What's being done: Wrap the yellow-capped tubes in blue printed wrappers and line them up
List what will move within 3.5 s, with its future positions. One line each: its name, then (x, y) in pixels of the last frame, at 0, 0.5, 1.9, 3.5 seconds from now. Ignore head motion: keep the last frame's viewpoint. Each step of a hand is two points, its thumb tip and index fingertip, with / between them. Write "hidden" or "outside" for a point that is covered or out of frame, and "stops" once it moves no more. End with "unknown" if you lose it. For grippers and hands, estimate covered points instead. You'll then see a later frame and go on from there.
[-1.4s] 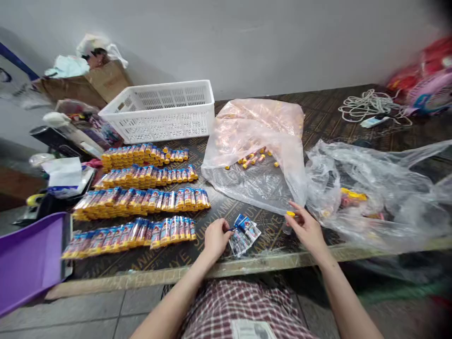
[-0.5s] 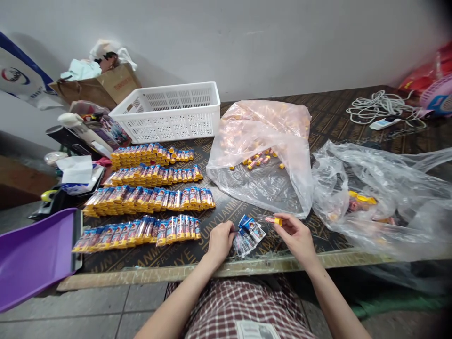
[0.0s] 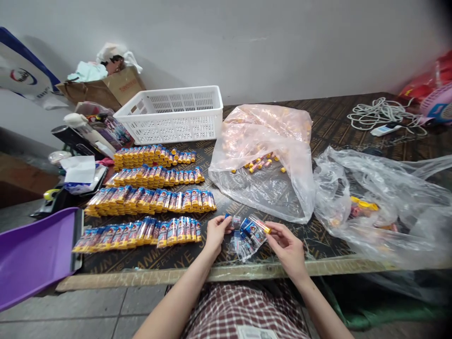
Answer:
yellow-capped tube: (260, 225) (253, 227) (252, 246) hidden
blue printed wrapper: (232, 221) (233, 221) (250, 239) hidden
left hand: (234, 217)/(231, 220) (230, 212)/(230, 220) (258, 239)/(257, 242) (224, 133)/(226, 141)
right hand: (268, 234)/(266, 226) (261, 240)/(257, 230) (259, 257)/(253, 224) (253, 156)/(254, 152)

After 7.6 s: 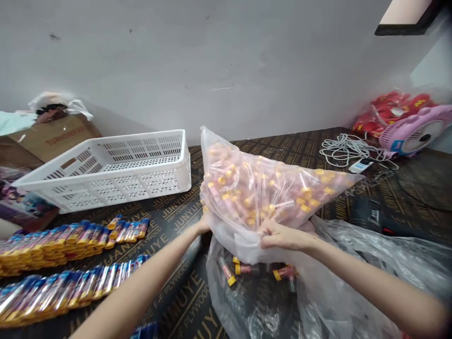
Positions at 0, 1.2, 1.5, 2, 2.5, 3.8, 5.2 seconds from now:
large plastic bag of tubes: (261, 198) (255, 240) (252, 234) (270, 210) (275, 216) (275, 266) (275, 266)
handful of yellow-capped tubes: hidden hidden hidden hidden (295, 228) outside outside
right hand: (262, 247)/(274, 244) outside/(239, 322) (305, 303)/(294, 286) (328, 241)/(313, 231) (301, 226)/(292, 216) outside unknown

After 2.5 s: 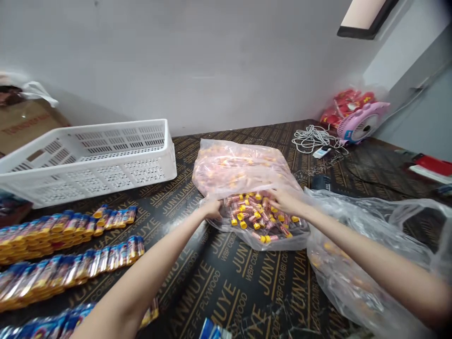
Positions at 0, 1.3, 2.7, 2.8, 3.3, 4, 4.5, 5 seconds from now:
large plastic bag of tubes: (249, 190) (245, 220) stops
yellow-capped tube: hidden outside hidden hidden hidden hidden hidden (183, 322)
blue printed wrapper: hidden outside outside outside hidden hidden outside (183, 311)
yellow-capped tube: hidden hidden outside outside outside outside outside (271, 325)
handful of yellow-capped tubes: (267, 202) (262, 280) (270, 300) stops
left hand: (222, 219)/(224, 206) outside outside outside outside outside outside (200, 280)/(188, 272)
right hand: (271, 200)/(265, 193) (257, 309)/(256, 295) outside outside outside outside outside (276, 336)/(258, 314)

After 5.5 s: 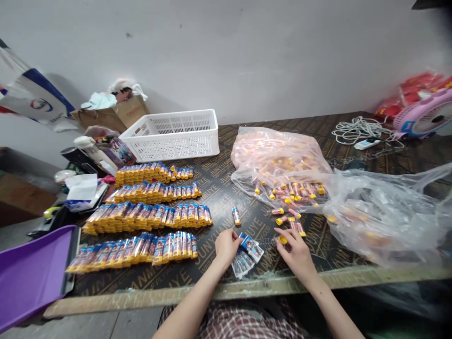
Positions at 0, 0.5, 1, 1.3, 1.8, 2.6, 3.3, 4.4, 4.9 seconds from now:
yellow-capped tube: (285, 243) (273, 236) (265, 232) (261, 235) (247, 242) (258, 261) (254, 258) hidden hidden
blue printed wrapper: (239, 241) (239, 241) (237, 226) (237, 229) (238, 233) (256, 256) (251, 251) hidden hidden
left hand: (241, 240)/(238, 241) (238, 238)/(239, 244) (237, 229)/(230, 225) (232, 223)/(231, 228) (233, 225)/(231, 228) (261, 250)/(259, 254) (258, 246)/(254, 250) (181, 182)/(178, 180) (177, 175)/(174, 177)
right hand: (279, 240)/(275, 230) (274, 238)/(271, 233) (272, 243)/(271, 234) (268, 247)/(265, 238) (260, 256)/(251, 245) (263, 274)/(258, 236) (256, 271)/(257, 229) (183, 188)/(186, 183) (200, 182)/(201, 181)

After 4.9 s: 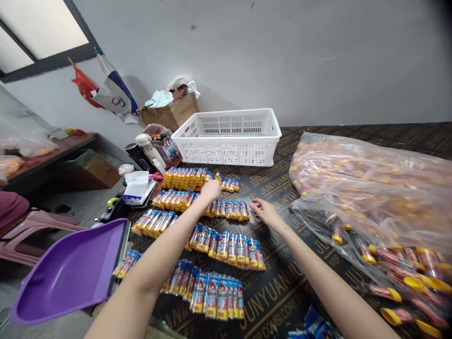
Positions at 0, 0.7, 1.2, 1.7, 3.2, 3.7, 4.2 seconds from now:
short row of wrapped tubes: (231, 210) (234, 210) (241, 210) (265, 196) (256, 190) stops
short row of wrapped tubes: (230, 248) (230, 248) (230, 248) (230, 248) (230, 248) (246, 251) (263, 250)
left hand: (224, 190)/(220, 191) (219, 204)/(218, 202) (228, 211)/(225, 209) unknown
right hand: (250, 205)/(250, 202) (243, 210)/(248, 200) (251, 212)/(255, 201) (272, 197)/(277, 190) (262, 249)/(261, 241) (276, 252)/(277, 240) (276, 258)/(280, 236)

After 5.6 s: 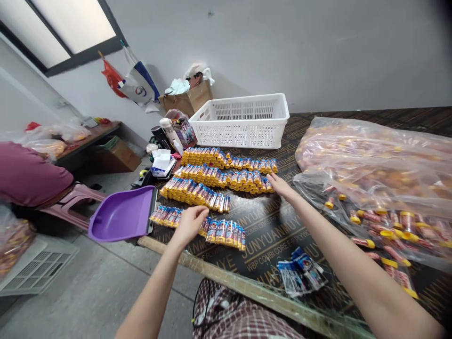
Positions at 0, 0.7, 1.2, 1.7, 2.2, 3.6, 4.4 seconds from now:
short row of wrapped tubes: (226, 234) (232, 235) (257, 211) (242, 203) stops
yellow-capped tube: hidden hidden hidden hidden hidden (343, 281) (318, 278)
blue printed wrapper: hidden hidden hidden hidden hidden (290, 265) (284, 254)
left hand: (209, 211)/(211, 211) (218, 232)/(217, 233) unknown
right hand: (266, 175)/(267, 173) (243, 231)/(247, 223) (263, 208)/(268, 207) (266, 205)/(268, 197) (353, 248)/(341, 235) (343, 284)/(343, 274) (329, 300)/(324, 282)

